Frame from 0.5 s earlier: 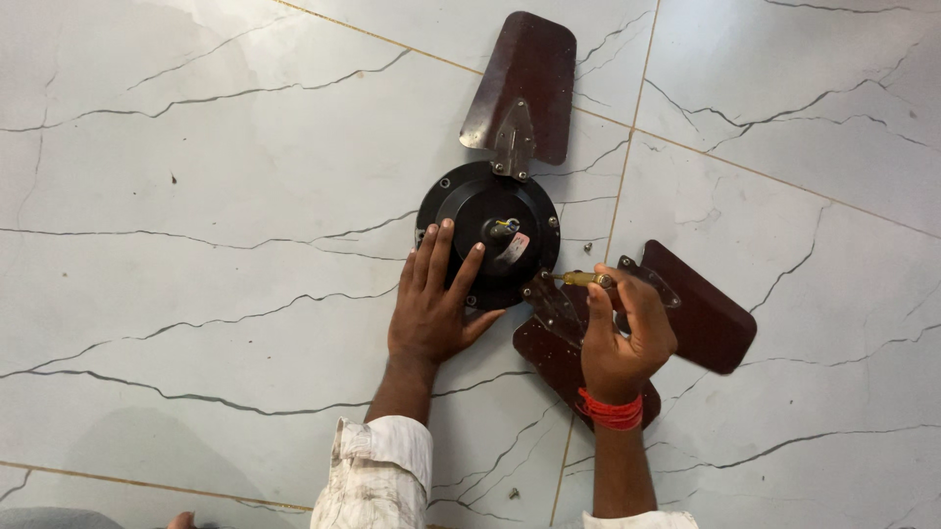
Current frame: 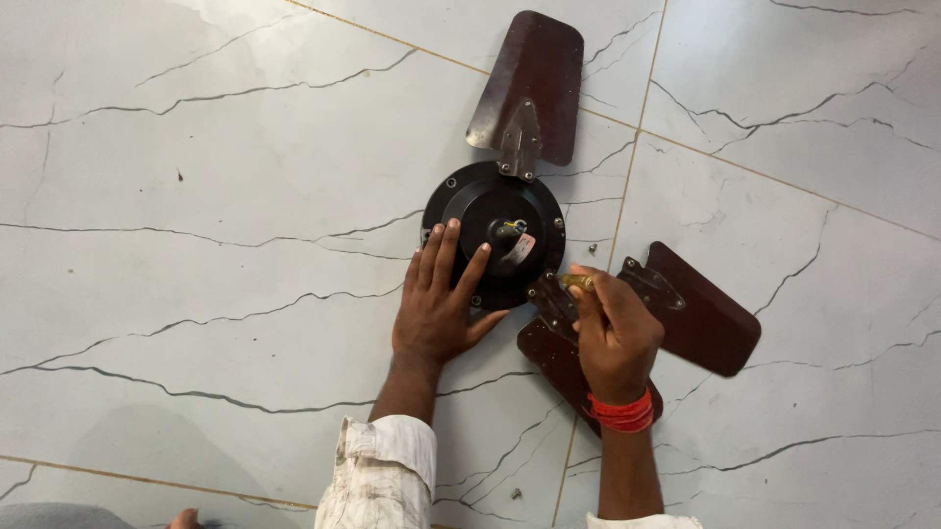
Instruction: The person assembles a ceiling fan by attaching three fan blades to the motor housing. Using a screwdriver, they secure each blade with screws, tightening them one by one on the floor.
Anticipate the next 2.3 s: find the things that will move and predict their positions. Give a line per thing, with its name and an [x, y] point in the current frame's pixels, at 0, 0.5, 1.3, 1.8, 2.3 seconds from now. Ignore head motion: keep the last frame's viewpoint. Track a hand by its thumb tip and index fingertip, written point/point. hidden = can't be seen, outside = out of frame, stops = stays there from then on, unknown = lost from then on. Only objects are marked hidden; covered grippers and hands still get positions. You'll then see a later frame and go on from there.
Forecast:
right hand: [577, 287]/[582, 271] [591, 279]/[610, 267] [575, 284]/[598, 274] [596, 285]/[637, 252] [578, 285]/[591, 279]

